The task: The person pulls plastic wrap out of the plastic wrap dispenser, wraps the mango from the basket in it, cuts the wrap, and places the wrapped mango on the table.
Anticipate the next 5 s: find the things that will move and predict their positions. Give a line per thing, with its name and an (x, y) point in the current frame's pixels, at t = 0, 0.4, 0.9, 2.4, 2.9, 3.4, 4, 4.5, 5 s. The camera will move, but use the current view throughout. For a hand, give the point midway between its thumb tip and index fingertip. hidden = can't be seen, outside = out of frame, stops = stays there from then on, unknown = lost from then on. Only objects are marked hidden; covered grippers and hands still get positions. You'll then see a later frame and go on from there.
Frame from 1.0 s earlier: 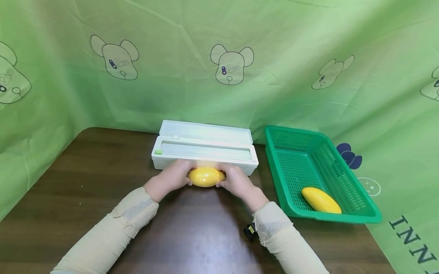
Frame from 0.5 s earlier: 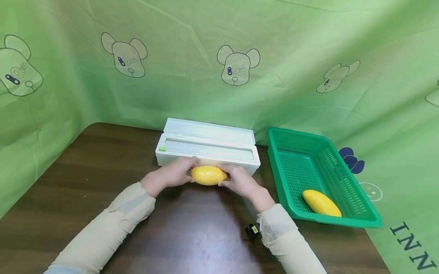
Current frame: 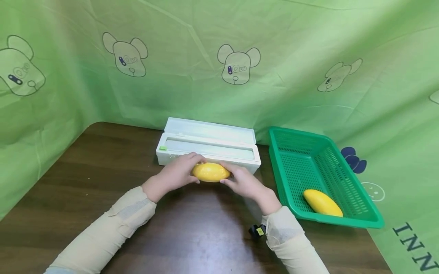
left hand: (206, 175) (205, 170) (206, 167) (204, 165) (204, 167) (203, 169) (202, 171) (202, 174) (201, 174)

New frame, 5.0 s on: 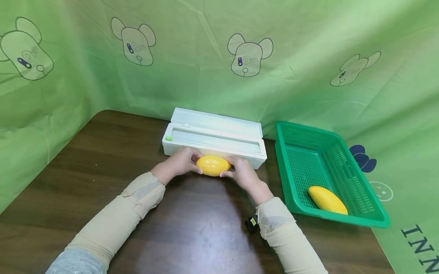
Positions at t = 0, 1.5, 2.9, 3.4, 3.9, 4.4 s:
right hand: (224, 169) (229, 178) stops

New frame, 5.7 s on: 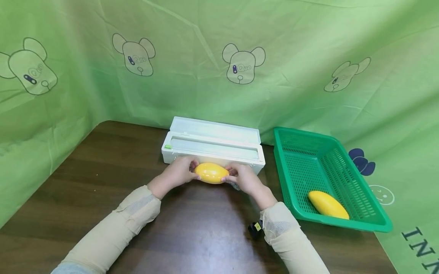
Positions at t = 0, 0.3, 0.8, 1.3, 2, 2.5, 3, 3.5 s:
yellow mango: (211, 173) (210, 173) (208, 174) (207, 173) (206, 174) (194, 174) stops
clear plastic wrap: (211, 170) (211, 171) (211, 172) (211, 172) (207, 173) (184, 173) stops
left hand: (203, 175) (202, 175) (202, 176) (201, 177) (180, 145) (174, 145) (176, 147) (178, 146)
right hand: (227, 177) (227, 177) (226, 179) (226, 180) (224, 179) (198, 152) (171, 147) (178, 148)

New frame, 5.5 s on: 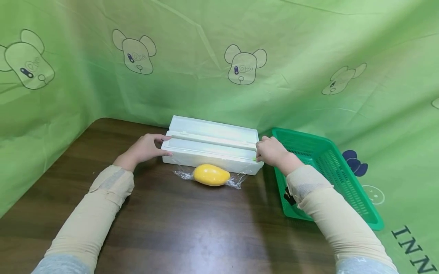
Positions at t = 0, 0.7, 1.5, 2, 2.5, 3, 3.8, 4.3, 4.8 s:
left hand: (174, 145) (173, 146) (209, 174) (211, 174) (211, 174) (212, 173) (207, 169) stops
right hand: (262, 160) (267, 161) (229, 164) (228, 168) (227, 175) (228, 173) (228, 178) (228, 179) (230, 183)

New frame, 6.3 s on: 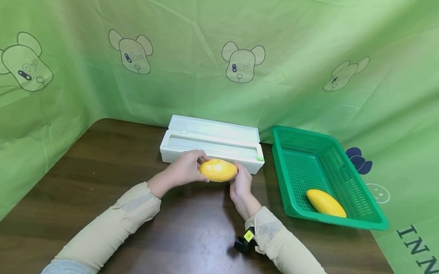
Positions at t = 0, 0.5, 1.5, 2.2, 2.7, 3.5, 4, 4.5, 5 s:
yellow mango: (218, 170) (221, 165) (211, 167) (211, 167) (210, 166) (209, 167) (210, 170) stops
clear plastic wrap: (218, 170) (221, 165) (211, 167) (211, 167) (210, 166) (209, 167) (210, 170) stops
left hand: (214, 173) (218, 160) (199, 155) (198, 155) (198, 153) (202, 149) (207, 155) stops
right hand: (239, 165) (239, 158) (231, 160) (231, 159) (226, 156) (221, 163) (224, 161) (223, 165) (220, 161)

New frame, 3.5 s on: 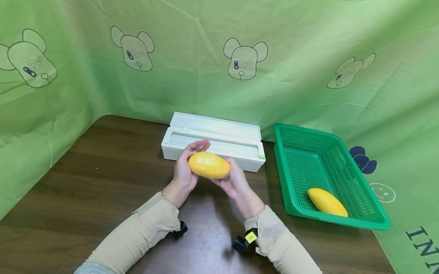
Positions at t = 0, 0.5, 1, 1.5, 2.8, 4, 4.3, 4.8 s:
yellow mango: (209, 165) (210, 168) (210, 170) (210, 169) (215, 171) (217, 174) (219, 172) (215, 170)
clear plastic wrap: (209, 165) (210, 168) (210, 170) (210, 169) (215, 171) (217, 174) (219, 172) (215, 170)
left hand: (202, 147) (208, 153) (206, 153) (205, 152) (207, 155) (208, 160) (211, 154) (214, 150)
right hand: (222, 161) (225, 159) (224, 163) (221, 159) (238, 153) (242, 162) (244, 162) (238, 157)

